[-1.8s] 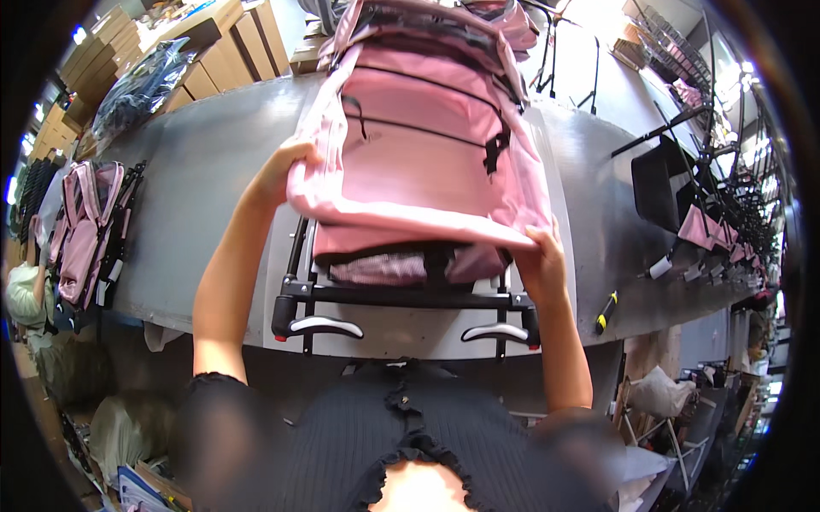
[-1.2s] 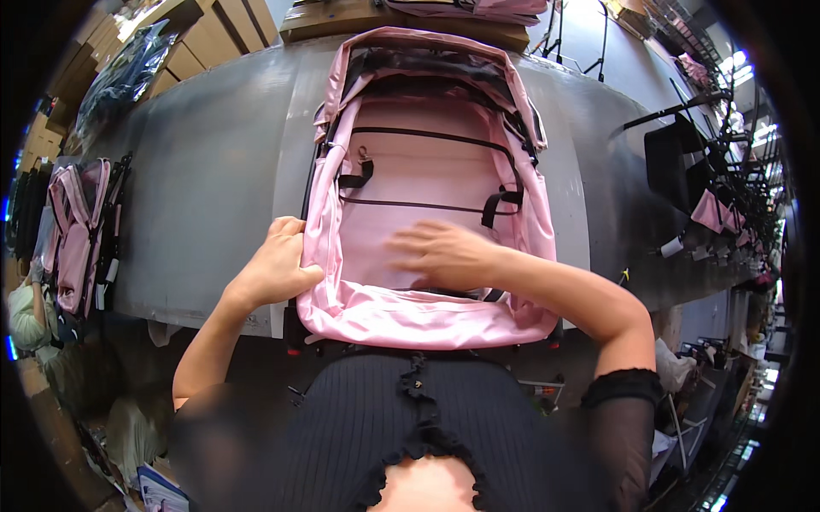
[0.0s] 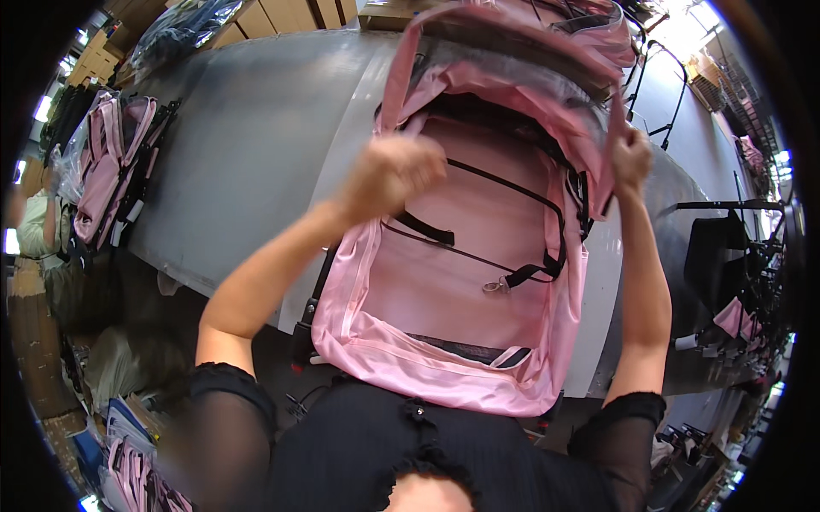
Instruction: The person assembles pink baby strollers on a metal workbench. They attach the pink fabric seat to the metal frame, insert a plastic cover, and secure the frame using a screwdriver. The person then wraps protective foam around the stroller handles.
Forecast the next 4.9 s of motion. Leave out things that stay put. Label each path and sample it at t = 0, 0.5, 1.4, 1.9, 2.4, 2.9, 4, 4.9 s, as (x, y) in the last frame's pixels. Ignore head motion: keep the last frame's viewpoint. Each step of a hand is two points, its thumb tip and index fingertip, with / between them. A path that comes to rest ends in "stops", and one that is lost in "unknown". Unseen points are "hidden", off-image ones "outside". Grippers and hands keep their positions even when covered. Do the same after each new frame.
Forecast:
pink stroller with canopy: (461, 237) (483, 227) (491, 243) (488, 210) (496, 209) (500, 221) stops
pink fabric seat pad: hidden hidden hidden hidden hidden hidden outside (692, 486)
instruction leaflet packet: hidden hidden hidden hidden hidden hidden outside (576, 195)
left hand: (437, 171)/(429, 161) (398, 3)/(404, 5) (335, 211)/(318, 96) (312, 302)/(324, 298) (374, 104)/(380, 100) (420, 62)/(416, 52) outside (553, 242)/(593, 249)
right hand: (618, 137)/(621, 135) (715, 170)/(700, 155) (666, 321)/(677, 333) (629, 54)/(621, 42) (587, 297)/(586, 284) outside outside unknown

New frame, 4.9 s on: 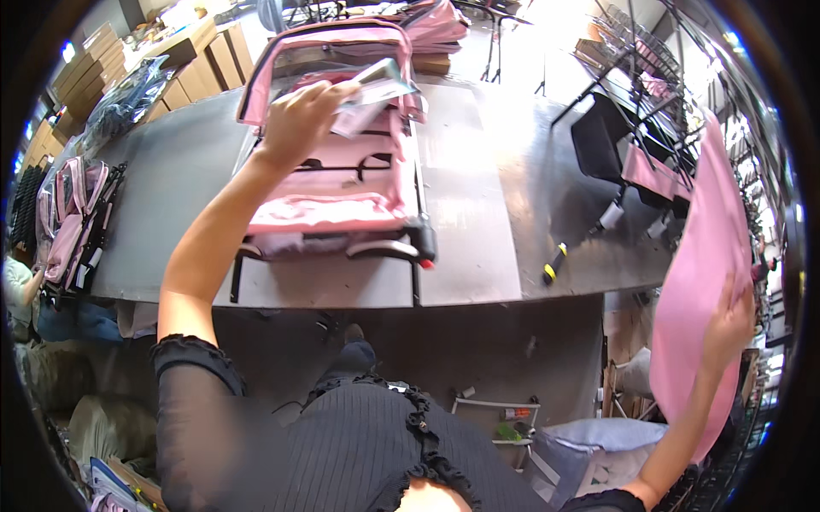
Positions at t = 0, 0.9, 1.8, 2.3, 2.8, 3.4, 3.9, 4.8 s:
pink stroller with canopy: (333, 166) (333, 166) (329, 162) (393, 161) (390, 167) (381, 175) (288, 159) (238, 163)
pink fabric seat pad: (702, 294) (296, 199) (316, 175) (316, 168) stops
instruction leaflet packet: (369, 96) hidden (334, 122) stops
yellow and black utility knife: (555, 262) (555, 262) (555, 262) (525, 258) (429, 267) (469, 271) (285, 241) (200, 238)
left hand: (340, 110)/(358, 95) (246, 148)/(249, 131) (333, 178)/(325, 161) (422, 270)/(408, 233) (425, 269)/(394, 231) (453, 289)/(429, 240) (209, 249)/(215, 249) (214, 248)/(240, 237)
right hand: (731, 279)/(741, 276) (376, 198)/(358, 182) (473, 206)/(487, 197) (514, 258)/(519, 249) (422, 278)/(414, 283) (475, 272)/(432, 278) (314, 228)/(308, 242) (219, 240)/(214, 217)

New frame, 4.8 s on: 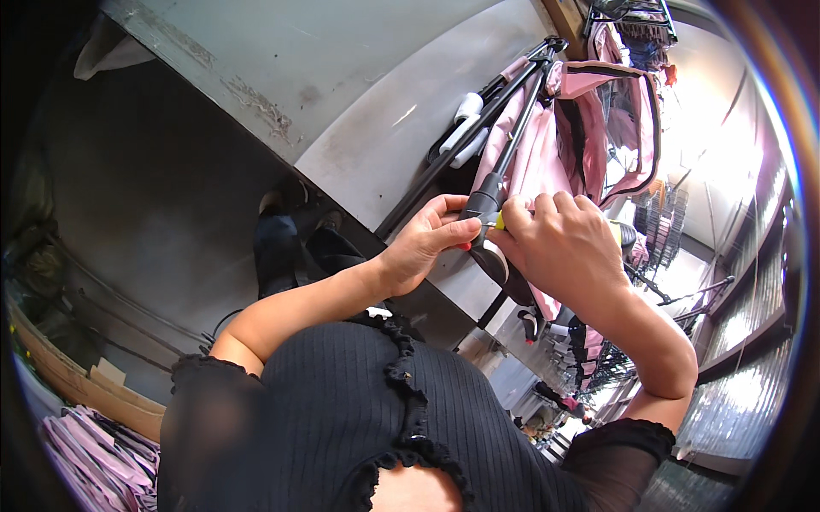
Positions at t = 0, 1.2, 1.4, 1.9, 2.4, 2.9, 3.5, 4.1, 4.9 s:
pink stroller with canopy: (557, 147) (370, 50) outside stops
yellow and black utility knife: (502, 220) (439, 274) (457, 235) (528, 300) (522, 314) stops
black stroller frame with basket: (596, 303) (596, 303) (596, 303) (596, 303) (597, 306) (580, 307) (564, 213) (537, 242) (543, 171)
left hand: (478, 221)/(477, 203) (161, 196)/(162, 202) (194, 202)/(188, 197) (534, 302)/(534, 300) (572, 300)/(568, 298) (537, 255)/(530, 254) (475, 187)/(461, 188) (456, 268)/(442, 278) (346, 304)/(330, 296)
right hand: (501, 233)/(527, 212) (401, 265)/(399, 249) (421, 227)/(407, 208) (501, 292)/(517, 293) (527, 352)/(529, 352) (541, 375)/(531, 363) (551, 302)/(532, 295) (634, 279)/(623, 271) (627, 273)/(612, 266)

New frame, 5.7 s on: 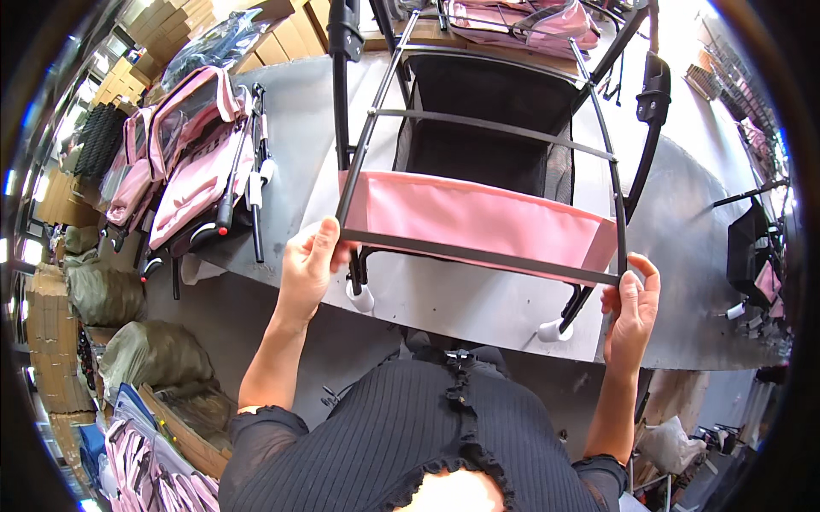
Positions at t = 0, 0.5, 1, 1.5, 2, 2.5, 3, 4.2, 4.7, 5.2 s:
black stroller frame with basket: (480, 166) (492, 154) (485, 139) (491, 122) (501, 142) (482, 164) (486, 111) (502, 131) (505, 188) (510, 118)
left hand: (326, 224)/(341, 251) (346, 61)/(325, 50) (444, 216)/(439, 156) (409, 77)/(403, 100) (368, 110)/(380, 130) (342, 180)/(354, 182) (378, 149)/(393, 157) (364, 116)/(356, 144) outside (474, 409)/(451, 414)
right hand: (630, 278)/(631, 262) (644, 120)/(656, 113) (648, 61)/(629, 57) (631, 57)/(638, 76) (610, 176)/(618, 187) unknown

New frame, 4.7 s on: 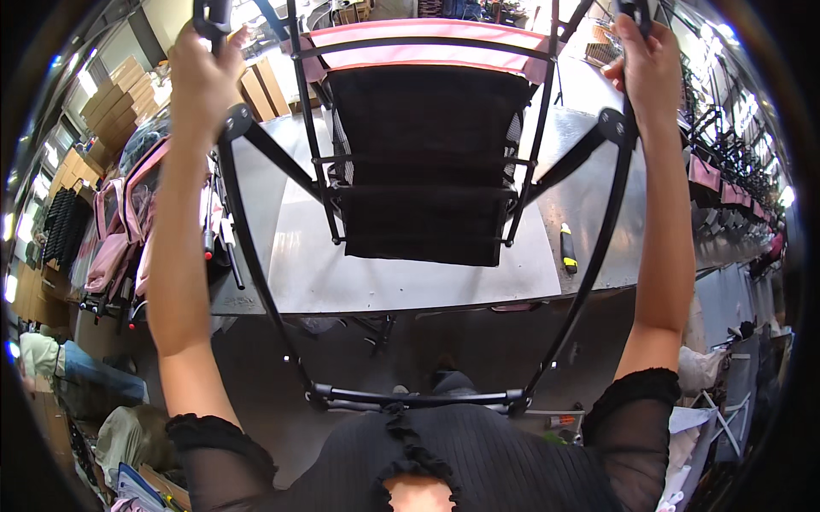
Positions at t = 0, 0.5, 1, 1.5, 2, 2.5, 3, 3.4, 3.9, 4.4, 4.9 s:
black stroller frame with basket: (423, 160) (410, 110) (424, 142) (415, 133) (432, 137) stops
white foam sleeve: hidden hidden hidden hidden hidden hidden (627, 335) (460, 283) (423, 216) (430, 208) (430, 208)
white foam sleeve: hidden hidden hidden hidden (640, 463) (649, 430) (611, 337) (430, 284) (421, 271) (428, 267) (480, 275)
left hand: (245, 37)/(223, 39) (460, 332)/(442, 348) (326, 244)/(329, 255) (352, 280)/(348, 278) (632, 446)/(636, 449) (656, 433)/(661, 422) (620, 353)/(632, 318) (447, 283)/(440, 272) (435, 226)/(419, 218) (434, 243)/(415, 245) (472, 269)/(466, 260)
right hand: (628, 19)/(627, 27) (514, 61)/(517, 63) (454, 121)/(471, 125) (609, 287)/(631, 276) (652, 469)/(663, 453) (643, 456)/(651, 446) (627, 358)/(642, 321) (456, 278)/(448, 275) (435, 204)/(425, 201) (445, 279)/(429, 271) (477, 278)/(466, 264)

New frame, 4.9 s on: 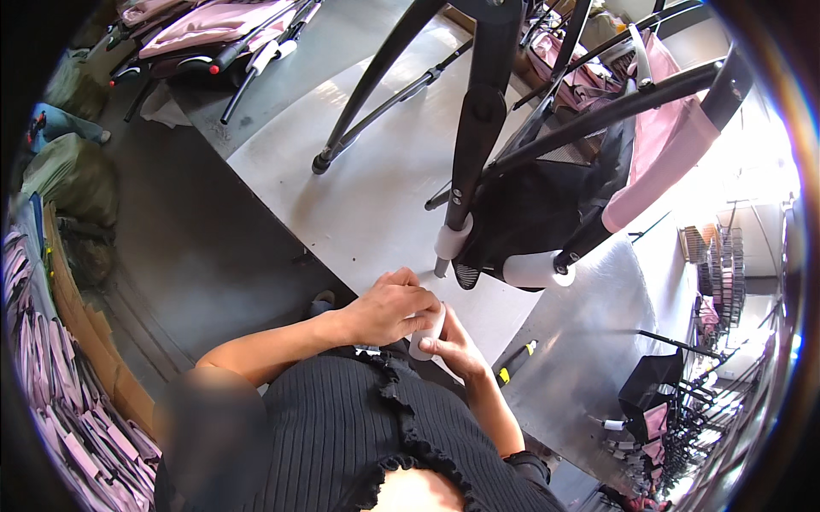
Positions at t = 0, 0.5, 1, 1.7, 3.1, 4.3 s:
black stroller frame with basket: (538, 186) (530, 188) (297, 153) (257, 211) (454, 200) (316, 250)
white foam sleeve: (427, 333) (480, 332) (491, 239) (431, 212) hidden hidden
left hand: (426, 324)/(430, 310) (442, 248)/(441, 212) (186, 233)/(188, 216) (152, 240)/(153, 227) (508, 316)/(502, 285) unknown
right hand: (421, 333)/(428, 305) (468, 325)/(474, 317) (482, 239)/(487, 227) (416, 228)/(440, 206) (447, 286)/(431, 303) (158, 319)/(164, 323)

